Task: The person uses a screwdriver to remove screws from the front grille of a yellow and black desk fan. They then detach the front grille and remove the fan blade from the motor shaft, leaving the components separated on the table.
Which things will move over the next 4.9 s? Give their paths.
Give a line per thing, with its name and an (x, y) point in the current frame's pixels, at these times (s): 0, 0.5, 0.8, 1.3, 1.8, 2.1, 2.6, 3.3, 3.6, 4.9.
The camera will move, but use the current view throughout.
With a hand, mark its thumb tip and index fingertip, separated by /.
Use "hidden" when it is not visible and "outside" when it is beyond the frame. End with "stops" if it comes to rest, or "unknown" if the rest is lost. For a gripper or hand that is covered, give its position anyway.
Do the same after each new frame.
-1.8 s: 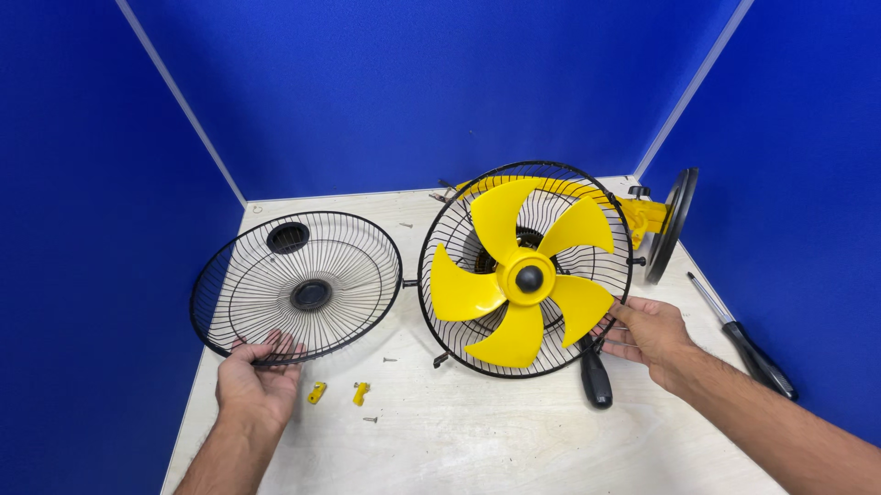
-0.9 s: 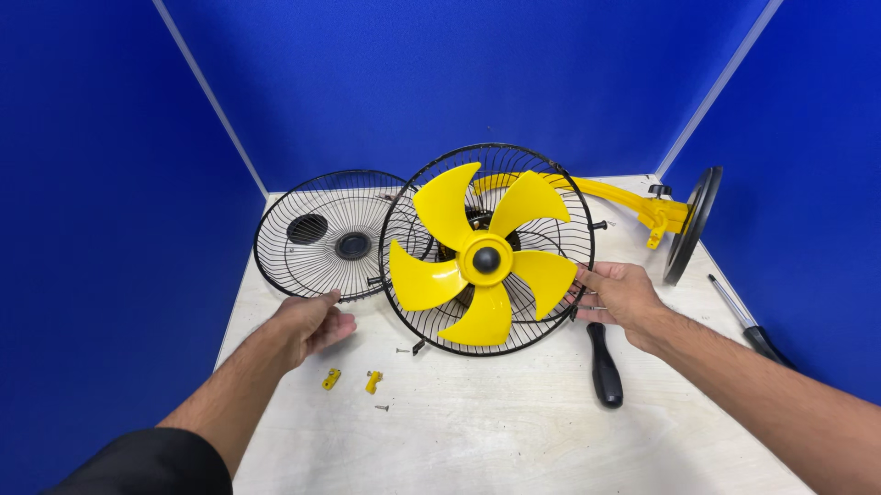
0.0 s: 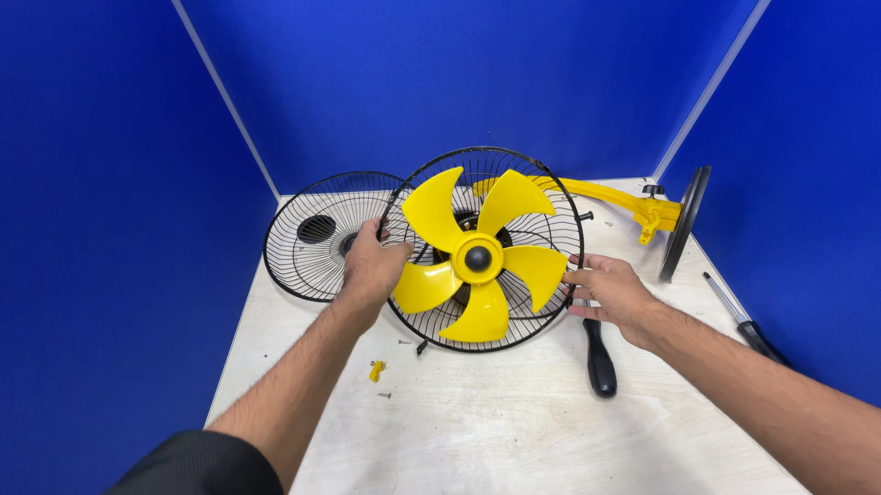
left hand: (409, 248)/(386, 227) (421, 276)/(397, 233) (427, 284)/(422, 272) (429, 289)/(425, 280) stops
right hand: (570, 273)/(563, 268) (501, 280)/(511, 256) (487, 279)/(499, 257) (488, 275)/(492, 247) (482, 276)/(496, 246) (487, 276)/(499, 256) (487, 276)/(493, 249) (485, 273)/(502, 255) (486, 272)/(494, 253) (486, 275)/(491, 250)

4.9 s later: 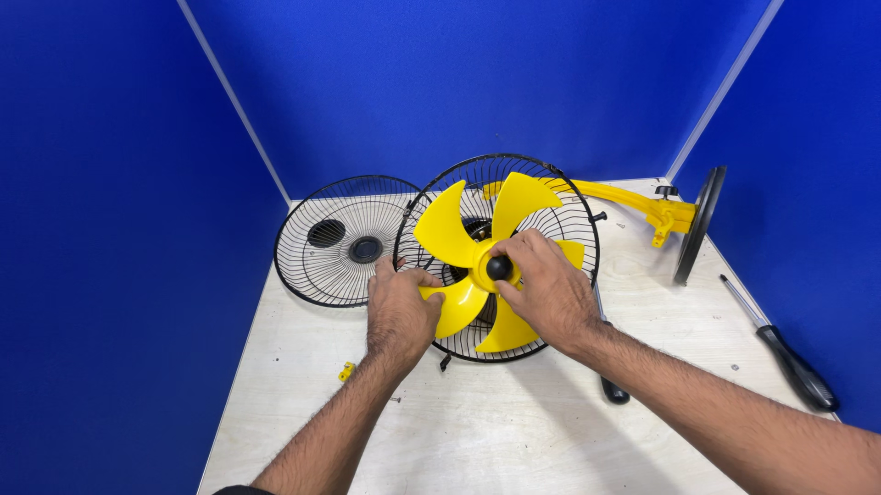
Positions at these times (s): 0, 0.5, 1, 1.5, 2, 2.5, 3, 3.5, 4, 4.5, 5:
black blade cap nut: (498, 268) (498, 270) (497, 270) (498, 270) (499, 271) (499, 271) (500, 269) (501, 267) (500, 267) (512, 265) (590, 299)
left hand: (440, 300)/(434, 289) (440, 302)/(434, 290) (439, 302)/(433, 292) (440, 302)/(434, 292) (440, 303)/(434, 293) (441, 303)/(435, 291) (440, 303)/(434, 292) (441, 302)/(433, 292) (441, 301)/(433, 290) (438, 303)/(428, 276) (468, 292)/(452, 275)
right hand: (497, 283)/(502, 257) (494, 287)/(502, 263) (493, 289)/(512, 260) (496, 289)/(502, 262) (491, 282)/(513, 259) (498, 285)/(505, 260) (494, 283)/(517, 263) (492, 280)/(523, 269) (493, 281)/(516, 261) (503, 279)/(527, 264) (597, 296)/(592, 295)

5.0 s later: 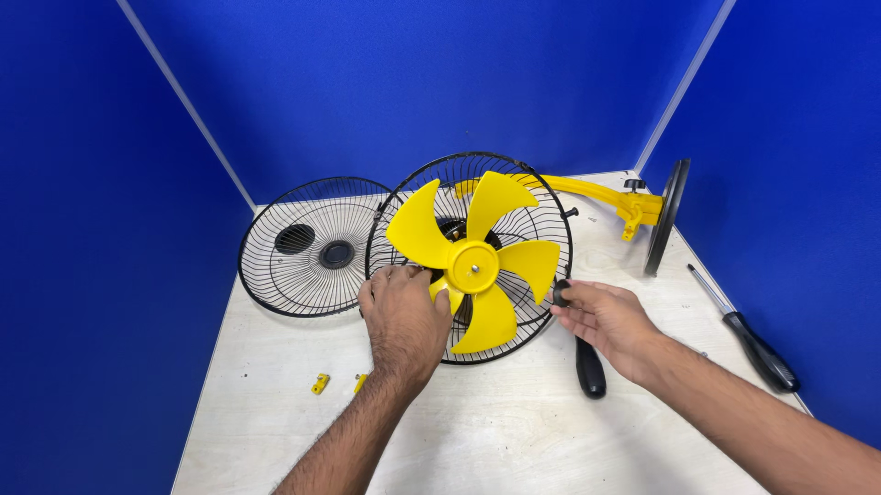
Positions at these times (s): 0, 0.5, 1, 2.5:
black blade cap nut: (562, 293) (633, 308) (620, 304) hidden
left hand: (439, 293)/(423, 276) (474, 275)/(435, 291) (474, 274)/(439, 297) (465, 280)/(444, 297)
right hand: (567, 290)/(564, 289) (641, 314)/(642, 310) (630, 309)/(631, 308) (488, 274)/(496, 259)

